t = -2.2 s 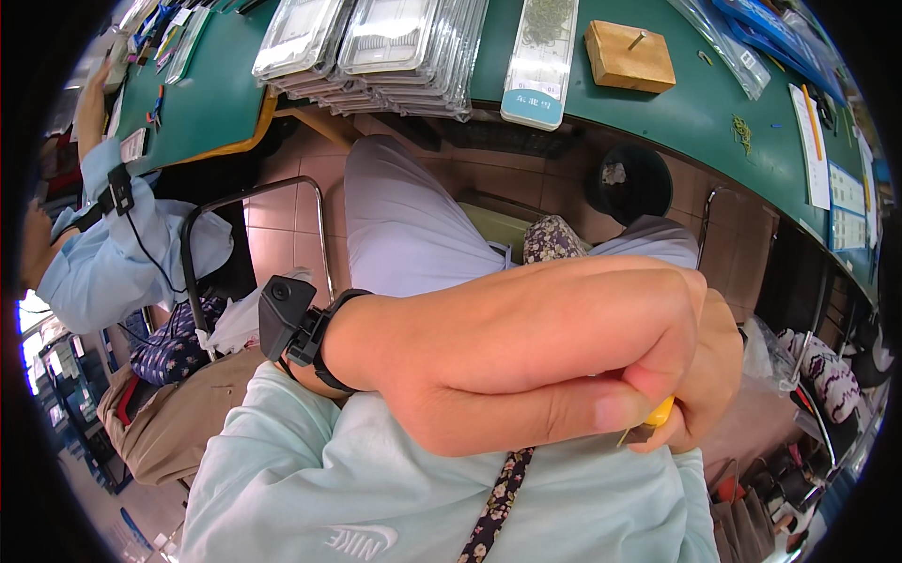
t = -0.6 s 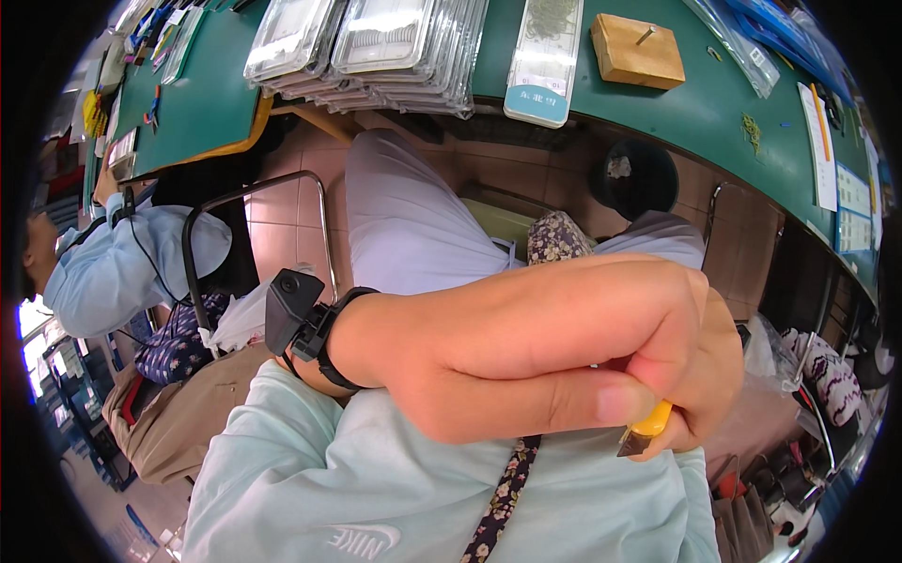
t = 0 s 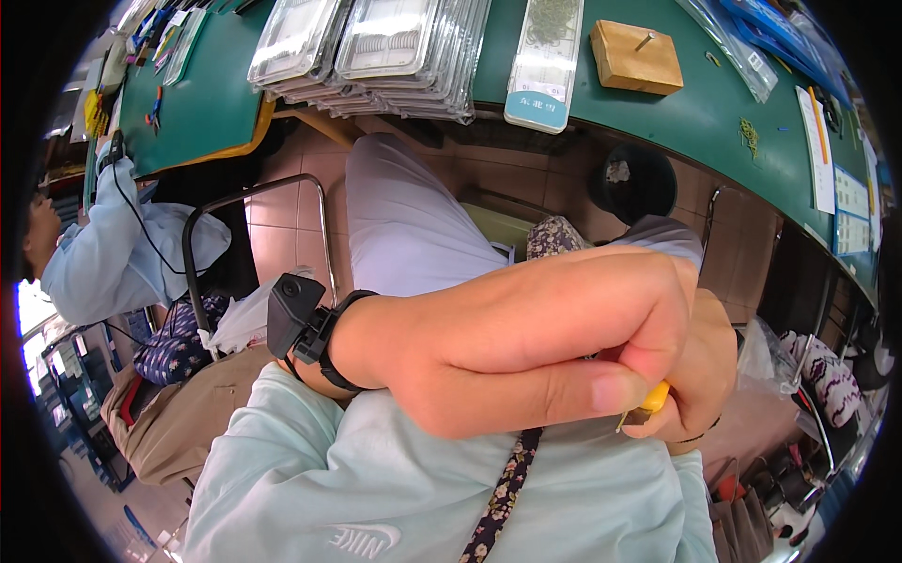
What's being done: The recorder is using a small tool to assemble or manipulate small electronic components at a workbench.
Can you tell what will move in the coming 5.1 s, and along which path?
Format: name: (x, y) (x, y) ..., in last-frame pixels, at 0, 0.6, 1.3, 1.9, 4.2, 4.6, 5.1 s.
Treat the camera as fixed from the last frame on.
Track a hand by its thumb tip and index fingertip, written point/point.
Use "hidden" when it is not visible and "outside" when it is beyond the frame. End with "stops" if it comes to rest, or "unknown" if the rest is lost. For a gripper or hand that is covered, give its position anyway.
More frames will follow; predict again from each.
yellow utility knife: (654, 398) (660, 401) (681, 398) (667, 385) (663, 389) (660, 388) (669, 393)
tiny thin green component: (622, 421) (632, 423) (648, 419) (644, 393) (640, 405) (642, 409) (645, 415)
left hand: (635, 427)/(624, 408) (647, 434)/(636, 416) (652, 421)/(647, 407) (650, 395)/(652, 379) (648, 398)/(631, 388) unknown
right hand: (578, 437)/(600, 366) (583, 439)/(608, 361) (603, 434)/(641, 359) (581, 397)/(630, 338) (596, 414)/(634, 358) (595, 414)/(631, 354) (595, 406)/(638, 351)

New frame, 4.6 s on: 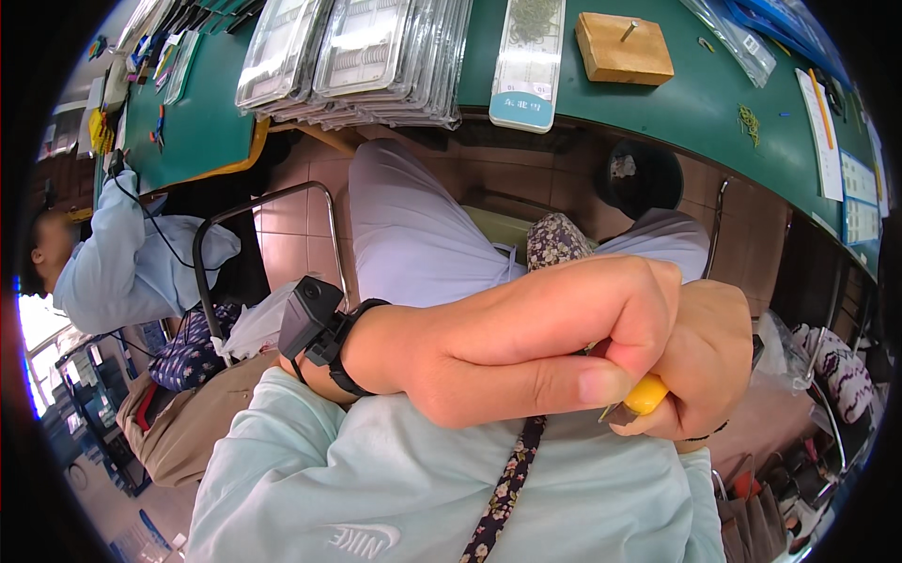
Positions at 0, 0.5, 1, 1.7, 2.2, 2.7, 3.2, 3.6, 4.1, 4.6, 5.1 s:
yellow utility knife: (645, 394) (654, 400) (653, 404) (654, 401) (656, 398) (665, 400) (657, 392) (651, 394) (654, 404) (660, 392) (722, 349)
tiny thin green component: (609, 421) (612, 427) (613, 426) (618, 422) (624, 421) (630, 419) (629, 409) (625, 414) (620, 420) (627, 422) hidden
right hand: (576, 421)/(616, 359) (576, 412)/(623, 356) (581, 422)/(627, 364) (582, 427)/(629, 371) (582, 425)/(632, 368) (588, 431)/(631, 367) (585, 421)/(629, 359) (584, 423)/(628, 362) (581, 436)/(626, 376) (586, 413)/(629, 357) (645, 346)/(700, 311)

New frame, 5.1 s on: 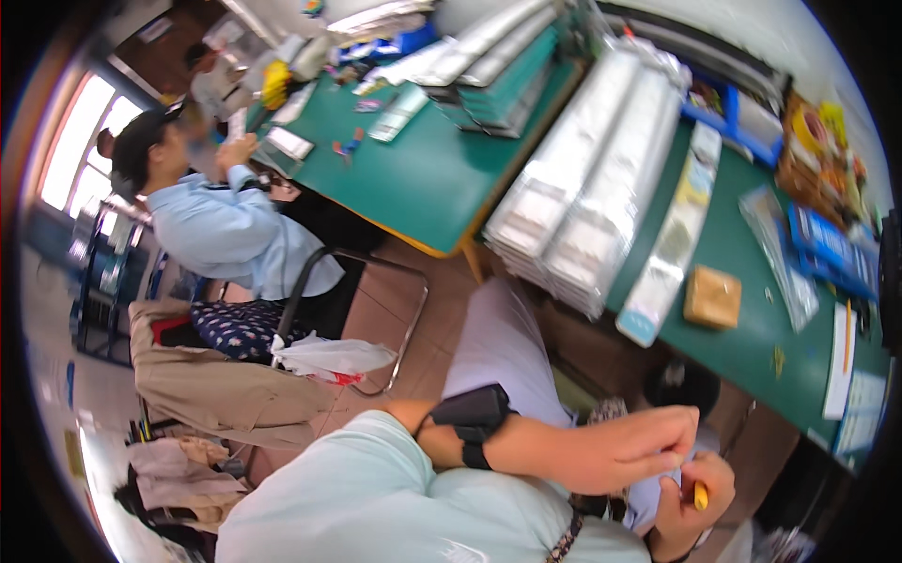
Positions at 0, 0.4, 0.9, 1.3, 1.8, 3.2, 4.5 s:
yellow utility knife: (700, 494) (694, 475) (686, 468) (694, 479) (683, 487) (664, 545) (666, 495)
left hand: (676, 467)/(668, 458) (672, 445)/(666, 436) (658, 454)/(654, 446) (650, 444)/(644, 439) (646, 461)/(641, 451) (621, 518)/(628, 513) (645, 443)/(649, 434)
right hand: (654, 486)/(693, 470) (670, 451)/(679, 452) (662, 456)/(674, 458) (656, 461)/(680, 471) (642, 470)/(678, 468) (608, 520)/(673, 547) (646, 450)/(671, 468)

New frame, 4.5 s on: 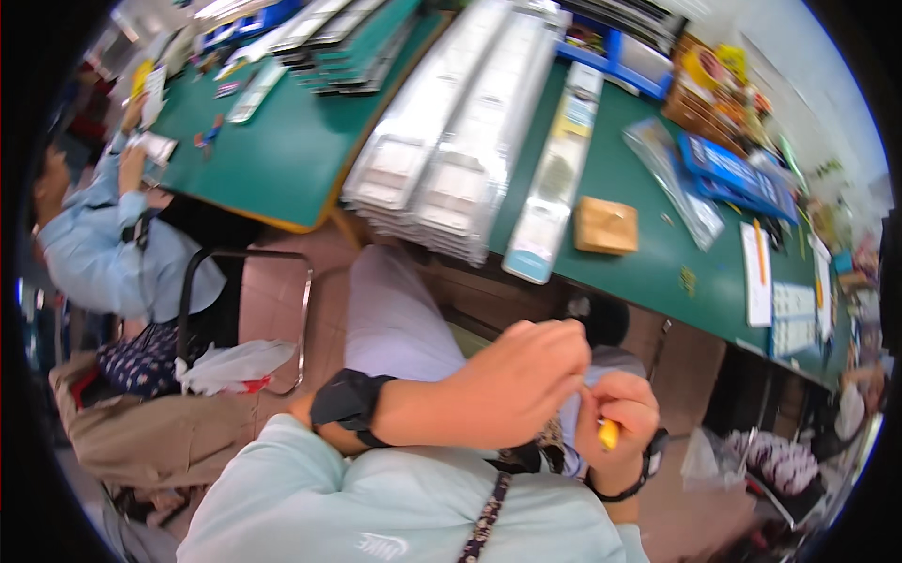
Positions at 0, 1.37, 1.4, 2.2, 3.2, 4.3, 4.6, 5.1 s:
yellow utility knife: (609, 432) (698, 295) (699, 295) (689, 280) (683, 295) (699, 280) (696, 283) (697, 304)
left hand: (569, 385)/(571, 375) (569, 223)/(568, 220) (570, 223)/(569, 220) (572, 222)/(573, 222) (534, 266)/(542, 252) (519, 304)/(524, 296) (516, 311)/(520, 302) (518, 320)/(525, 313)
right hand: (573, 391)/(606, 405) (685, 291)/(689, 293) (685, 291)/(689, 294) (671, 277)/(694, 266) (674, 269)/(684, 273) (683, 269)/(685, 276) (682, 276)/(685, 275) (694, 279)/(690, 273)

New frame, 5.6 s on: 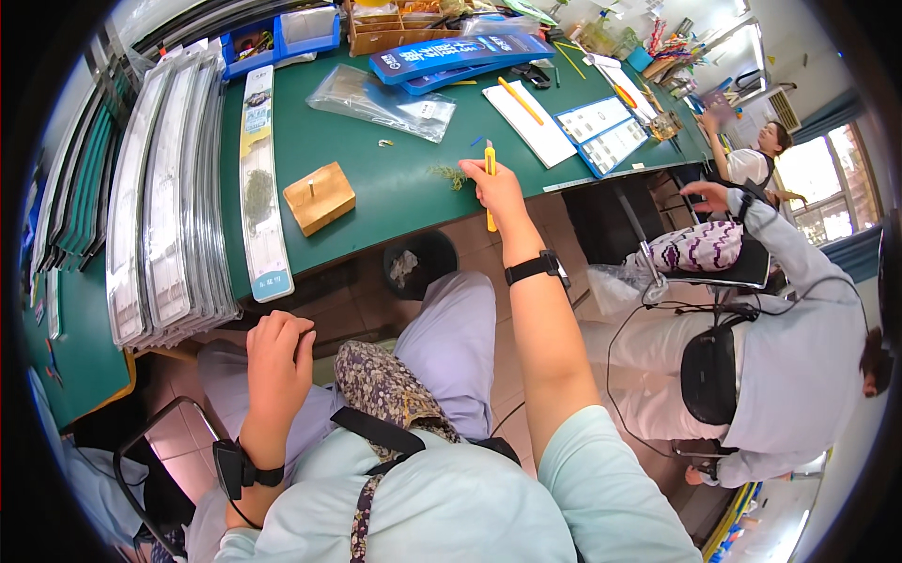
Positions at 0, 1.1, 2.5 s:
left hand: (309, 338)/(307, 330) (319, 339)/(315, 330) (339, 348)/(338, 338)

